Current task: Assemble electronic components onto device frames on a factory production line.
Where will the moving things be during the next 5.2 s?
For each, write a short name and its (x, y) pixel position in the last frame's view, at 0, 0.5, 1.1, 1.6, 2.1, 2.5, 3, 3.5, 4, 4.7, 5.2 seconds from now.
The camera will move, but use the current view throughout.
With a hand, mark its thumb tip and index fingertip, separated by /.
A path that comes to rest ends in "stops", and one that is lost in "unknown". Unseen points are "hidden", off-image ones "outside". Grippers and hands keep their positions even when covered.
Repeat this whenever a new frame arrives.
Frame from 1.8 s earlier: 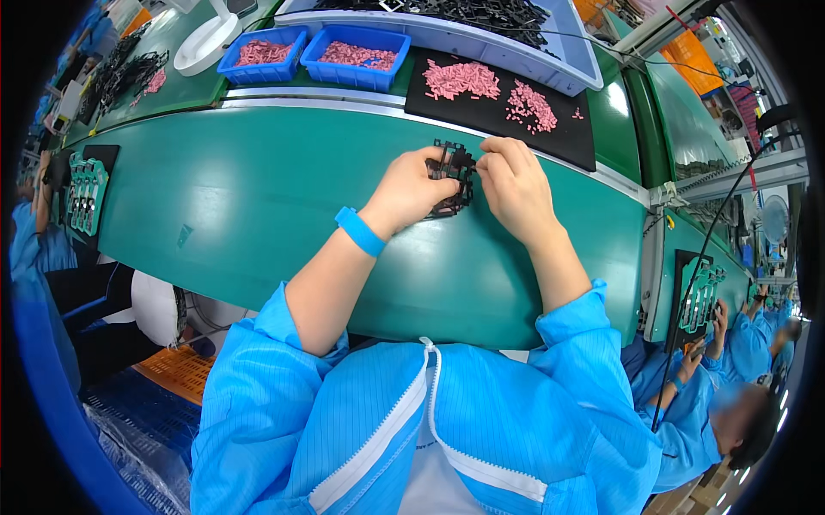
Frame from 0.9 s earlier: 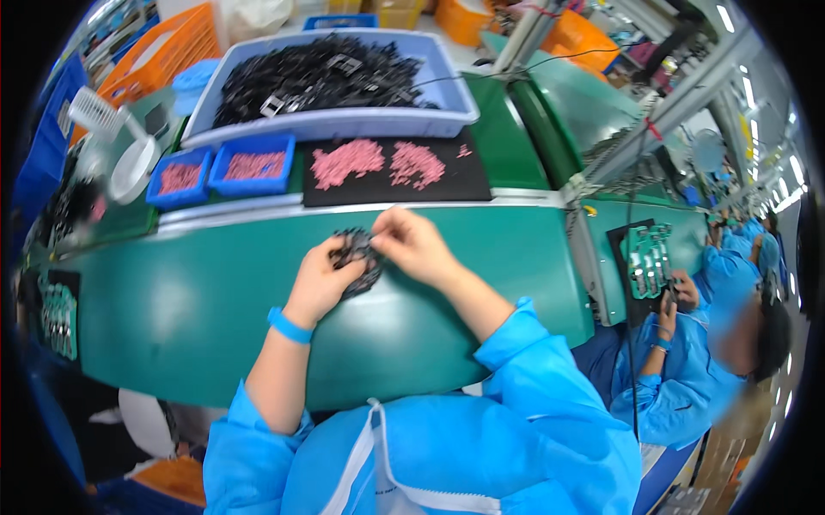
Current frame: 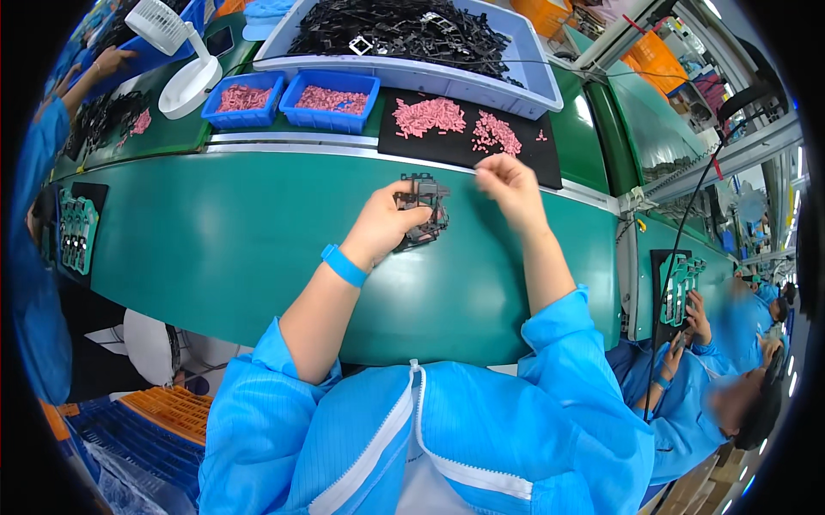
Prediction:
bunch of black plastic brackets: (421, 210) (424, 203) (423, 199) (423, 201) (430, 198) (440, 191) (439, 193) (428, 197) (432, 205) (408, 197) (562, 152)
black tray with four green device frames: (80, 232) (80, 232) (80, 232) (80, 232) (80, 232) (80, 232) (80, 232) (80, 232) (85, 223) (142, 242) (407, 265)
left hand: (431, 213)/(434, 196) (432, 205)/(434, 189) (431, 201)/(432, 188) (432, 201)/(430, 188) (436, 202)/(433, 183) (442, 197)/(442, 178) (442, 185)/(416, 172) (86, 276)/(90, 274) (85, 267)/(89, 263) (184, 276)/(198, 294) (506, 334)/(518, 360)
right hand: (478, 175)/(478, 172) (504, 159)/(511, 163) (456, 206)/(460, 200) (448, 218)/(450, 211) (448, 212)/(455, 207) (457, 211)/(463, 194) (442, 202)/(438, 178) (435, 198)/(432, 178) (433, 208)/(436, 184) (411, 202)/(412, 189) (568, 162)/(567, 145)

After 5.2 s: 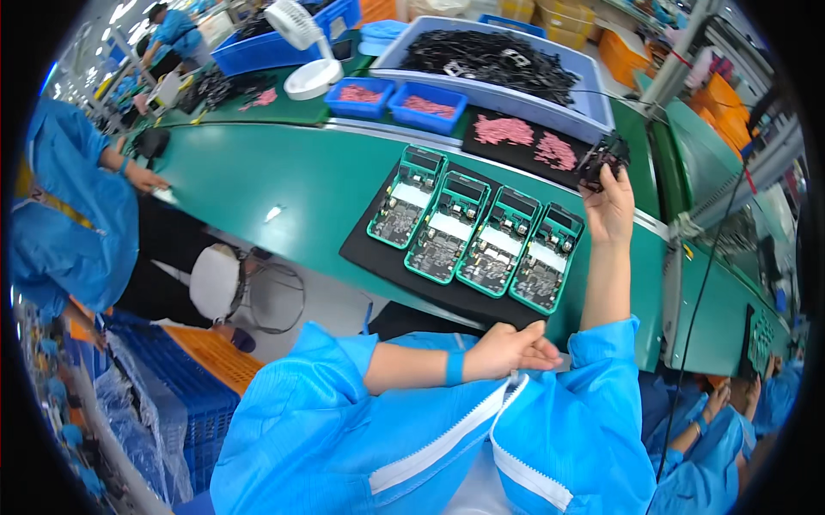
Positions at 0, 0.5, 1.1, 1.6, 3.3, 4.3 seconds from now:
bunch of black plastic brackets: (602, 161) (570, 209) (463, 183) (434, 175) (420, 169) (440, 191)
black tray with four green device frames: (467, 238) (501, 243) stops
left hand: (542, 320)/(550, 352) (564, 340)/(570, 357) (446, 161)/(470, 147) (423, 157)/(447, 140) (378, 147)/(423, 136) (414, 148)/(464, 160)
right hand: (606, 169)/(607, 156) (575, 213)/(572, 198) (468, 179)/(481, 144) (458, 161)/(448, 146) (459, 248)/(447, 240) (518, 273)/(502, 261)

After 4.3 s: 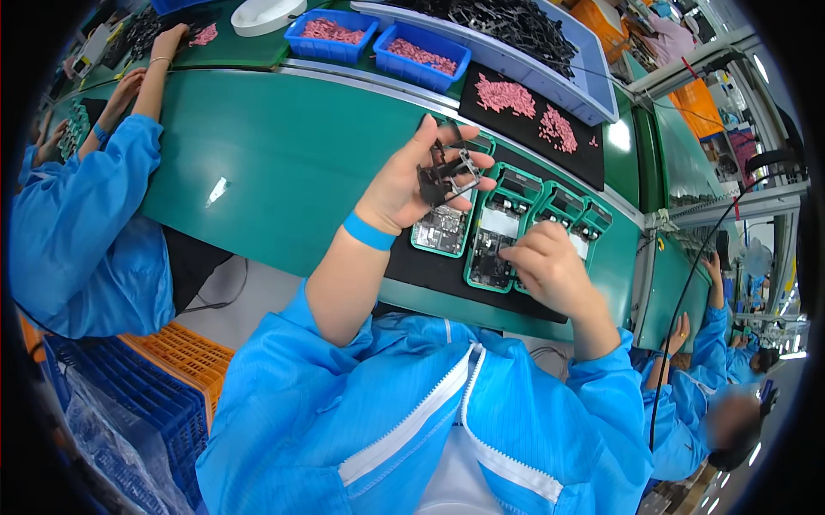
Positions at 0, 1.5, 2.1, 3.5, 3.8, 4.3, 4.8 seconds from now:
bunch of black plastic brackets: (447, 170) (462, 163) (456, 156) (453, 171) (492, 221) (537, 259) hidden
left hand: (422, 113)/(477, 133) (418, 128)/(484, 133) (476, 178)/(475, 139) (425, 123)/(477, 147) (476, 154)/(520, 191) (548, 195)/(568, 238) (551, 231)/(551, 215)
right hand: (522, 265)/(509, 254) (465, 192)/(476, 177) (517, 187)/(527, 165) (542, 284)/(536, 276) (548, 279)/(547, 269) (553, 273)/(556, 264) (596, 235)/(602, 225)

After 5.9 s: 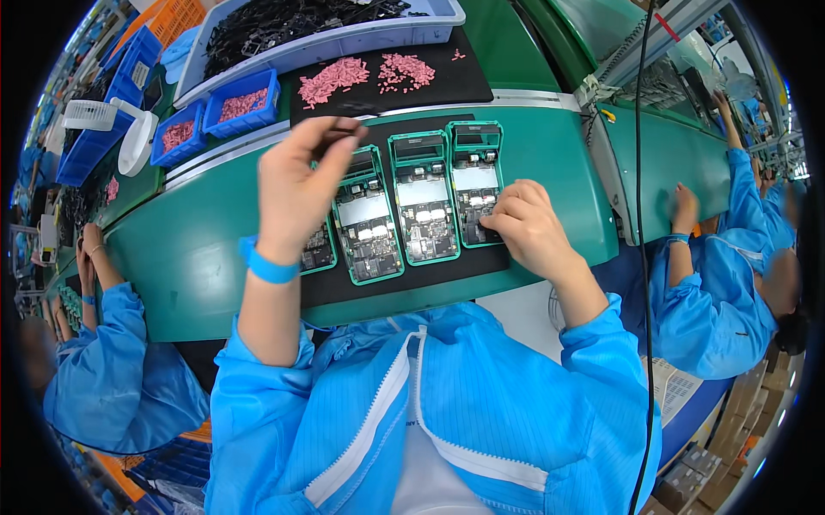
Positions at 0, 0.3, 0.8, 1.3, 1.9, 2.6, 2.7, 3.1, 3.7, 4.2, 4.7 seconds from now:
bunch of black plastic brackets: (335, 139) (234, 143) (223, 166) (233, 160) (244, 162) (259, 153) (260, 154) (258, 154) (254, 164) stops
left hand: (350, 140)/(352, 123) (243, 150)/(239, 131) (225, 166)/(220, 154) (239, 165)/(235, 153) (249, 162)/(246, 150) (266, 159)/(264, 154) (266, 158)/(264, 154) (267, 156)/(265, 151) (251, 160)/(251, 150) stops
right hand: (503, 228)/(491, 220) (501, 229)/(489, 221) (513, 229)/(489, 222) (507, 202)/(502, 198) (492, 151)/(491, 148) (388, 74)/(388, 72) (372, 83)/(370, 80) (364, 79)/(367, 76) (471, 207)/(474, 210) (439, 242)/(444, 242) (440, 236)/(446, 237)

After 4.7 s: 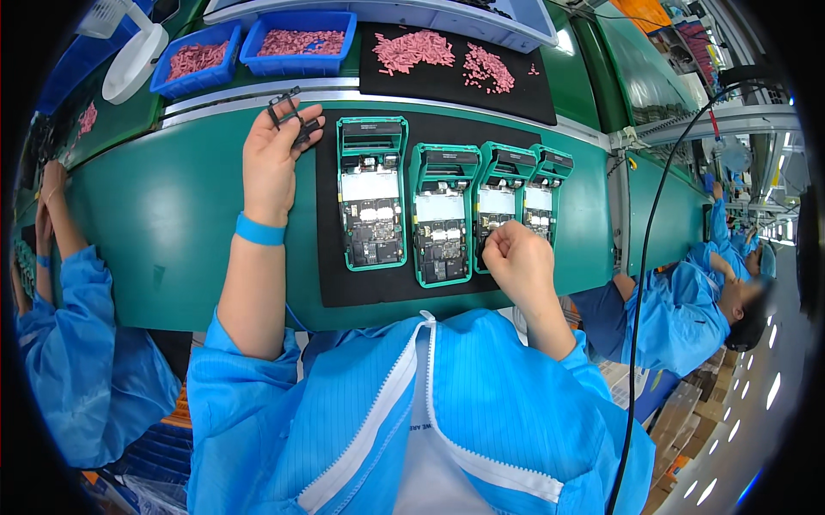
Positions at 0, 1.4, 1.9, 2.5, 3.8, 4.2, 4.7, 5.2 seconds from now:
bunch of black plastic brackets: (293, 116) (278, 121) (161, 151) (178, 136) (205, 146) stops
black tray with four green device frames: (447, 210) (448, 206) (495, 202) (500, 202) (382, 208) stops
left hand: (291, 117)/(297, 103) (278, 118)/(282, 105) (160, 151)/(165, 140) (161, 127)/(185, 114) (199, 135)/(205, 122) (205, 138)/(210, 125) stops
right hand: (491, 244)/(495, 245) (546, 204)/(544, 195) (583, 210)/(596, 210) (589, 198)/(607, 192) (240, 129)/(241, 128) (218, 158)/(216, 155) (215, 164)/(211, 159) (223, 166)/(223, 159)

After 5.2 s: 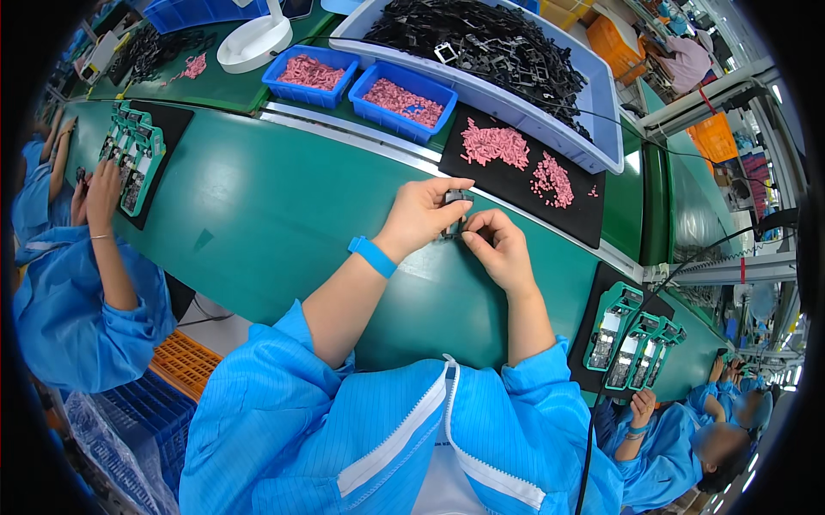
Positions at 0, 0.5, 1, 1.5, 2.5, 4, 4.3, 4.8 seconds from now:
bunch of black plastic brackets: (455, 212) (462, 214) (528, 117) hidden hidden hidden hidden hidden
left hand: (467, 206)/(470, 188) (470, 210)/(475, 186) (454, 178)/(458, 176) (457, 188)/(460, 179) (441, 202)/(444, 194) (506, 163)/(500, 163) (476, 210)/(478, 206) (478, 277)/(475, 275)
right hand: (465, 237)/(471, 232) (469, 235)/(474, 228) (532, 135)/(537, 127) (497, 207)/(495, 203) (450, 242)/(450, 236) (538, 206)/(538, 203) stops

